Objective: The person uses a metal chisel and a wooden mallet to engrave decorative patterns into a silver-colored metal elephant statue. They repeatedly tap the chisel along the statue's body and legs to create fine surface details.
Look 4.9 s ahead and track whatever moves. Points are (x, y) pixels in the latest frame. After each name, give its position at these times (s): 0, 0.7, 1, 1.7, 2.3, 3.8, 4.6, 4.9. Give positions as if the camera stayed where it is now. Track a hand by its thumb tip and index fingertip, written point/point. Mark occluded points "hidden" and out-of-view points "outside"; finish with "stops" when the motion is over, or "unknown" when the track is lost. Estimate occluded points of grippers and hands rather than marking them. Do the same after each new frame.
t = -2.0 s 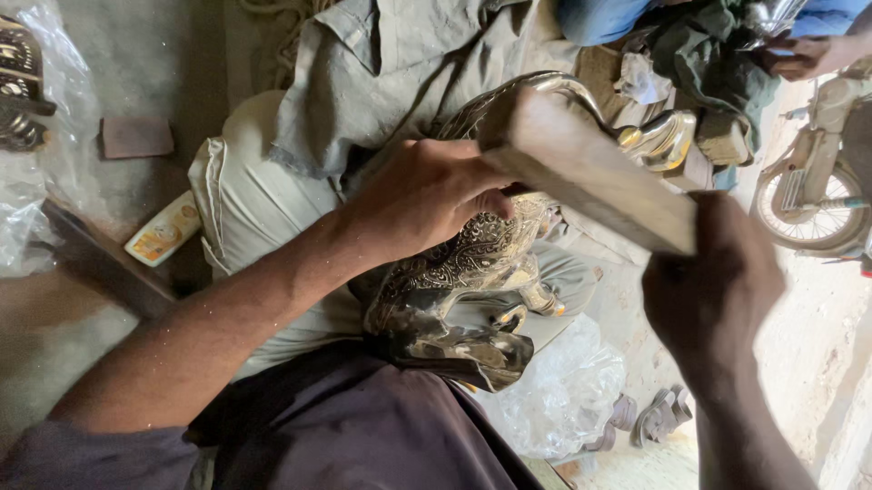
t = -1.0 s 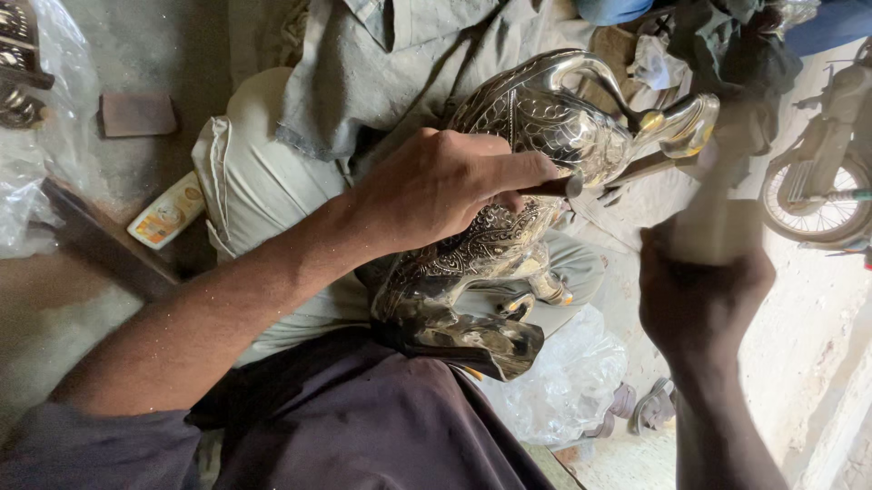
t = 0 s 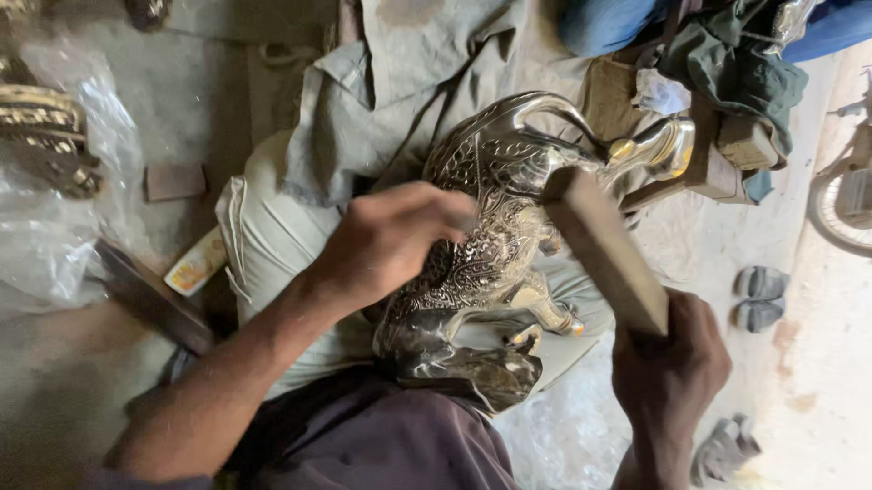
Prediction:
wooden bar mallet: (624, 279) (648, 324) (642, 341) (754, 162) (653, 19) (657, 52) (642, 45) (637, 43)
metal chisel: (456, 222) (299, 253) (335, 222) (490, 137) (505, 123) (506, 121) (502, 112) (491, 111)
engraved silver elephant statue: (490, 245) (467, 227) (464, 235) (496, 237) stops
left hand: (440, 220)/(467, 215) (317, 264)/(308, 248) (366, 248)/(342, 216) (503, 178)/(505, 123) (517, 165)/(506, 131) (504, 162)/(500, 137) (513, 167)/(501, 121) (504, 165)/(494, 132)
right hand: (628, 316)/(652, 308) (598, 328)/(601, 327) (592, 345)/(593, 347) (670, 281)/(708, 227) (724, 99)/(743, 66) (717, 95)/(715, 65) (682, 110)/(670, 66) (687, 102)/(677, 45)

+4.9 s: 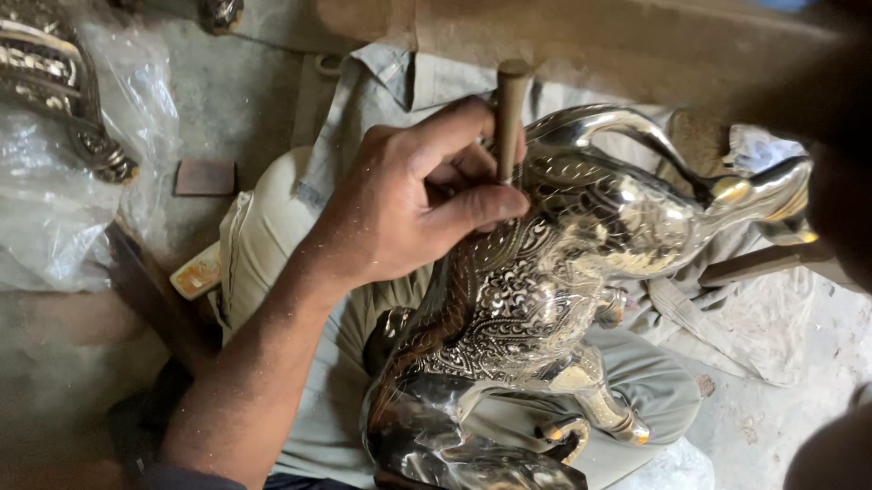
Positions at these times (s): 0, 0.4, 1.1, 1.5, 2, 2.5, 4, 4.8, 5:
wooden bar mallet: (695, 54) (690, 53) (725, 44) (703, 38) (715, 42) (791, 54) (709, 116) (813, 60) (747, 52)
metal chisel: (507, 139) (493, 143) (476, 154) (475, 158) (465, 169) (471, 171) (448, 136) (493, 148) (486, 154)
left hand: (522, 202)/(512, 163) (509, 203)/(504, 164) (502, 207)/(490, 174) (496, 210)/(483, 177) (491, 215)/(474, 185) (491, 222)/(475, 193) (477, 183)/(472, 153) (519, 200)/(501, 167) (508, 204)/(489, 174)
right hand: (768, 125)/(751, 52) (790, 120)/(771, 24) (761, 139)/(756, 69) (760, 128)/(748, 80) (799, 112)/(822, 49) (734, 132)/(753, 49) (710, 179)/(683, 106) (747, 129)/(718, 60) (763, 112)/(731, 35)

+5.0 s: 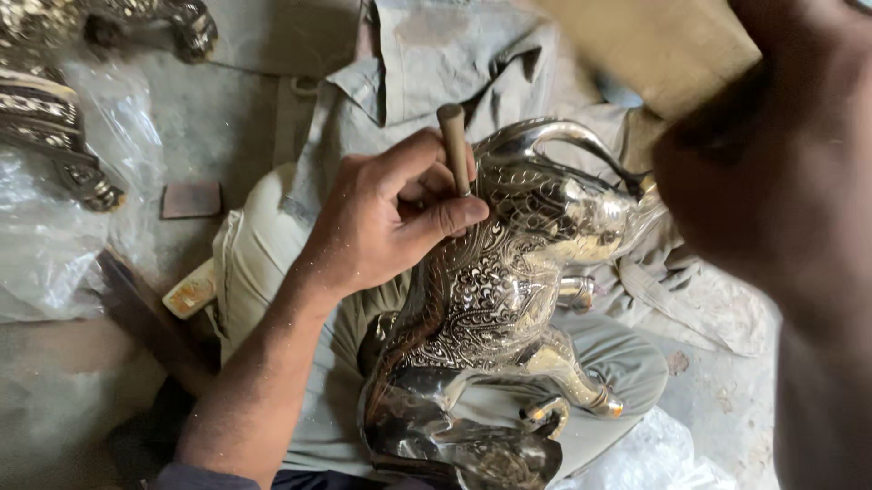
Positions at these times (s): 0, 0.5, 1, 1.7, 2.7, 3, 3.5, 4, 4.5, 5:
wooden bar mallet: (681, 61) (576, 117) (603, 129) (576, 77) (553, 130) (559, 134) (597, 184) (569, 180) (728, 141) (609, 195)
metal chisel: (458, 163) (462, 166) (469, 186) (460, 185) (465, 195) (470, 197) (469, 203) (471, 201) (489, 215) (488, 221)
left hand: (481, 209)/(462, 181) (485, 213)/(468, 195) (489, 225)/(474, 204) (484, 226)/(473, 201) (490, 230)/(469, 211) (489, 231)/(473, 211) (489, 239)/(478, 216) (485, 235)/(476, 216) (496, 246)/(492, 212) (493, 251)/(487, 216)
right hand: (701, 114)/(666, 47) (679, 131)/(670, 134) (703, 141)/(693, 110) (669, 175)/(706, 134) (673, 167)/(686, 182) (701, 161)/(712, 174) (692, 200)/(715, 208) (680, 226)/(706, 219) (672, 226)/(716, 184) (708, 244)/(721, 216)

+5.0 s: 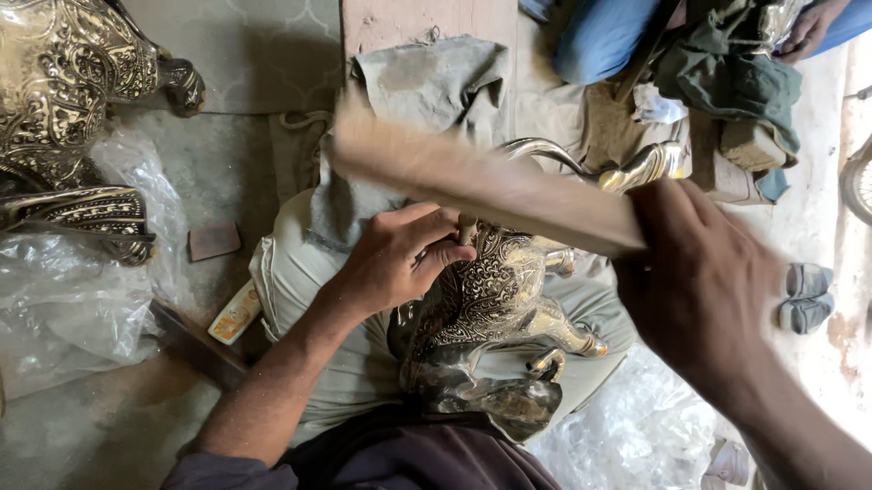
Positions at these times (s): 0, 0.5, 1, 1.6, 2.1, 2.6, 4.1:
wooden bar mallet: (559, 207) (557, 230) (596, 227) (643, 274) (708, 308) (651, 305) (633, 317)
metal chisel: (465, 234) (463, 243) (476, 231) (452, 212) (489, 245) (486, 254) (442, 225)
left hand: (471, 259)/(464, 230) (474, 261)/(481, 232) (472, 262)/(480, 226) (464, 242)/(460, 222) (482, 258)/(499, 241) (476, 271)/(502, 237) (454, 231)/(451, 223)
right hand: (635, 241)/(641, 221) (643, 244)/(628, 224) (612, 267)/(639, 233) (575, 334)/(604, 316) (641, 340)/(698, 322) (652, 331)/(674, 329) (647, 355)/(661, 332)

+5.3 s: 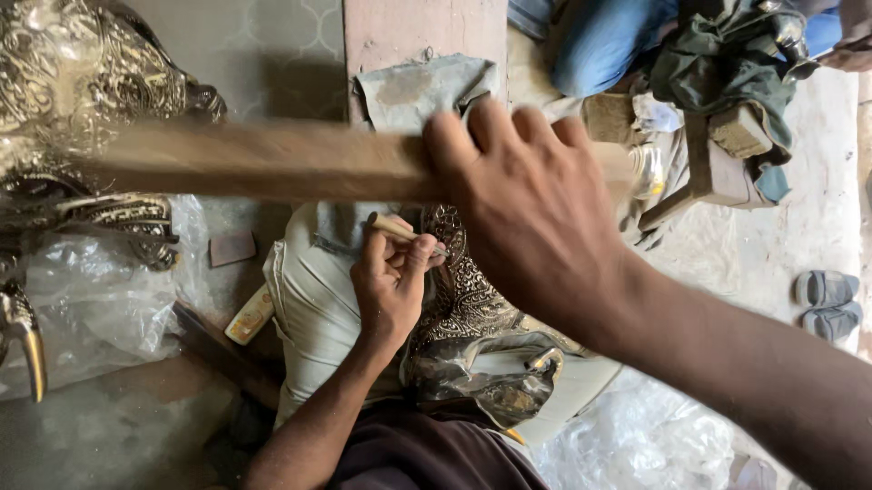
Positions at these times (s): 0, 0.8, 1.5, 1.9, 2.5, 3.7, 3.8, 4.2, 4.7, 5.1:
wooden bar mallet: (375, 166) (408, 172) (521, 193) (528, 203) (488, 211) (728, 296) (672, 278) (688, 204) (584, 257) (756, 217)
metal chisel: (406, 237) (414, 237) (421, 239) (422, 242) (433, 250) (448, 226) (467, 233) (479, 242) (466, 256) (479, 245)
left hand: (426, 238)/(417, 236) (433, 239)/(426, 242) (438, 242)/(433, 238) (442, 247)/(437, 245) (452, 255)/(448, 244) (461, 251)/(448, 234) (475, 261)/(475, 234) (477, 269)/(484, 235) stops
right hand: (475, 167)/(449, 115) (495, 194)/(485, 134) (505, 207)/(508, 138) (539, 219)/(540, 149) (598, 251)/(598, 194) (620, 348)/(661, 341) (595, 340)/(620, 317) (621, 280)/(653, 261) (628, 280)/(627, 256) (608, 270)/(638, 237)

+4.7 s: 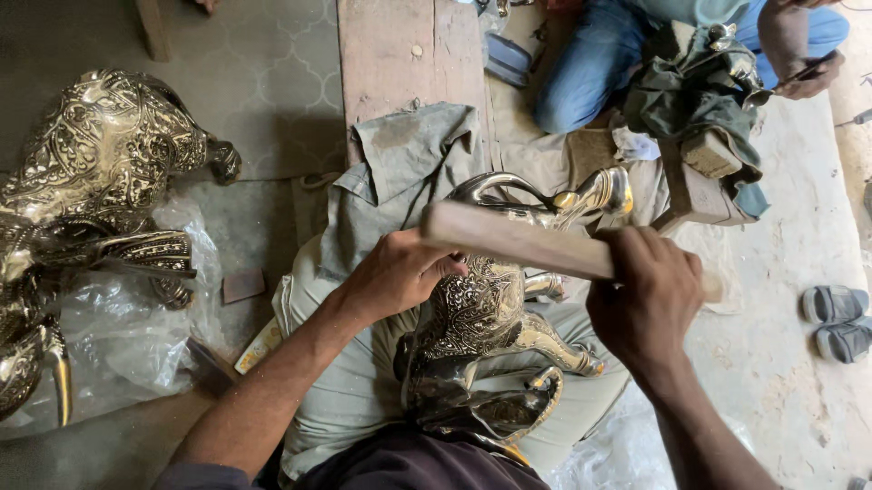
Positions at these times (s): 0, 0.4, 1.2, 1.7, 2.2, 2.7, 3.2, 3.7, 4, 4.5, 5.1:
wooden bar mallet: (565, 253) (701, 198) (636, 200) (568, 262) (627, 168) (480, 205) (486, 208) (474, 187) (511, 228) (499, 224) (505, 219)
metal chisel: (456, 257) (469, 248) (472, 247) (458, 249) (423, 247) (428, 247) (431, 250) (442, 249) (453, 262) stops
left hand: (468, 266)/(478, 240) (467, 267)/(473, 241) (466, 270)/(479, 234) (459, 267)/(455, 246) (444, 261)/(432, 254) (450, 261)/(434, 254) (451, 265)/(437, 259) (458, 268)/(446, 252) (462, 276)/(450, 261) (460, 278)/(451, 264) (456, 277)/(453, 256)
right hand: (608, 272)/(602, 248) (583, 258)/(606, 227) (588, 253)/(601, 225) (609, 294)/(601, 248) (584, 261)/(634, 199) (568, 216)/(540, 200) (563, 214)/(551, 202) (556, 222)/(547, 192) (562, 230)/(567, 220) (568, 243)/(558, 222) (542, 260)/(546, 233)

